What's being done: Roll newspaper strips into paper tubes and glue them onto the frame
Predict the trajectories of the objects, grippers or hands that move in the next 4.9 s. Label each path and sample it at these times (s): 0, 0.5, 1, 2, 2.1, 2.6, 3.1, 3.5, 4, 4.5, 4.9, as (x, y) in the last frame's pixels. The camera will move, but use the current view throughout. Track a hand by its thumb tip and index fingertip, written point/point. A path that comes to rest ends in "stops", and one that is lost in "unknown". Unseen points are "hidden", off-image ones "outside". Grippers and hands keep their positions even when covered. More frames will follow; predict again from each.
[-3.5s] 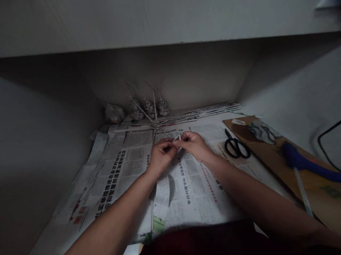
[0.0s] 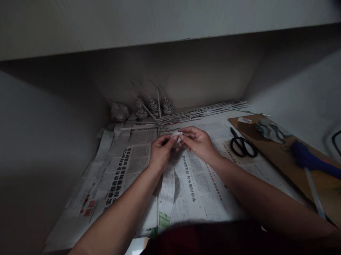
left hand: (178, 137)/(177, 137) (180, 138)/(177, 136) (182, 143)/(177, 134) (179, 138)/(176, 139) (179, 138)/(176, 138) (179, 139)/(178, 138) (178, 137)/(176, 137) (179, 138)/(177, 139) (179, 138)/(177, 139) (181, 141)/(178, 141) (183, 144)/(179, 142)
right hand: (179, 136)/(179, 133) (180, 135)/(180, 135) (180, 136)/(181, 136) (179, 138)/(179, 140) (180, 137)/(180, 141) (181, 138)/(181, 142) (182, 138)/(178, 135) (181, 137)/(178, 138) (181, 136)/(179, 139) (180, 136)/(181, 139) (180, 135)/(186, 140)

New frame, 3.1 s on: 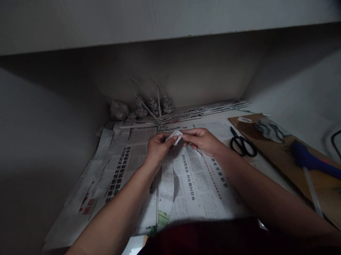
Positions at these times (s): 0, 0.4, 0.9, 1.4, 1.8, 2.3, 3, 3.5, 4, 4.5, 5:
newspaper strip rolled into a tube: (168, 172) (168, 172) (168, 173) (168, 173) (168, 173) (169, 175) (170, 176) (170, 178) stops
left hand: (178, 136)/(176, 136) (179, 137)/(177, 137) (179, 137)/(177, 138) (181, 139)/(178, 140) (183, 143)/(179, 141) (185, 144)/(181, 145) (186, 142)/(184, 144) (190, 142)/(189, 148) (190, 143)/(189, 146) (192, 142)/(192, 146) (194, 141)/(194, 146)
right hand: (182, 136)/(178, 133) (181, 135)/(178, 137) (181, 134)/(179, 137) (180, 135)/(181, 138) (180, 134)/(186, 139) (180, 135)/(188, 141) (180, 136)/(181, 138) (182, 134)/(189, 137) (181, 136)/(185, 138) (183, 135)/(185, 138) (186, 130)/(187, 134)

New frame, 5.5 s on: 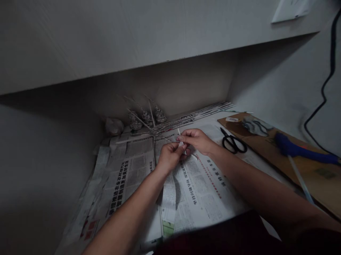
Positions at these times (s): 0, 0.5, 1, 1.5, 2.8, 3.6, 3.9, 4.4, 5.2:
newspaper strip rolled into a tube: (169, 183) (171, 180) (171, 177) (173, 175) (178, 166) (186, 162) (189, 164) (187, 158) (187, 154)
left hand: (189, 145)/(189, 149) (190, 146)/(190, 150) (190, 146)/(189, 150) (191, 147)/(191, 149) (193, 149)/(191, 150) (197, 154)/(195, 154) (199, 157)/(198, 159) (194, 151)/(192, 152) (194, 150)/(192, 151)
right hand: (178, 138)/(180, 141) (181, 132)/(185, 136) (180, 137)/(182, 139) (182, 134)/(184, 137) (181, 137)/(185, 141) (187, 125)/(188, 129) (197, 115)/(192, 120) (185, 132)/(183, 134) (183, 136)/(182, 139)

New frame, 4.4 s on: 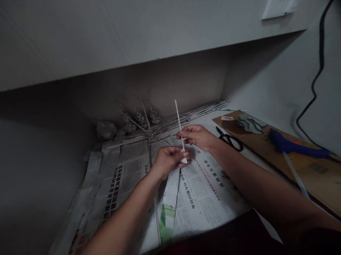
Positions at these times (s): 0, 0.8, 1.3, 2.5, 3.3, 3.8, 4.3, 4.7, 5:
left hand: (190, 152)/(189, 153) (190, 151)/(188, 153) (190, 152)/(188, 152) (188, 152)/(187, 152) (189, 155)/(187, 154) (189, 157)/(188, 158) (189, 157)/(188, 160) stops
right hand: (180, 133)/(179, 135) (179, 137)/(177, 140) (179, 135)/(181, 138) (192, 118)/(191, 127) (227, 117)/(238, 111) (177, 137)/(174, 140) (177, 135)/(176, 138) stops

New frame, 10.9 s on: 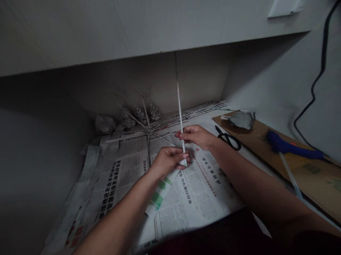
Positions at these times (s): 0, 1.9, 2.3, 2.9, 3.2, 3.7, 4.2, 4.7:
newspaper strip rolled into a tube: (184, 149) (184, 147) (187, 148) (181, 152) (175, 150) (178, 145) (181, 138) (181, 134)
left hand: (190, 154)/(190, 153) (191, 156)/(192, 157) (192, 162)/(193, 162) (186, 166)/(188, 163) (181, 162)/(183, 161) (184, 167)/(186, 164) stops
right hand: (179, 135)/(177, 137) (181, 134)/(180, 142) (232, 117)/(238, 117) (216, 123)/(217, 124) (174, 138)/(166, 148) (177, 147)/(175, 151) (179, 144)/(179, 148) (178, 147)/(175, 148)

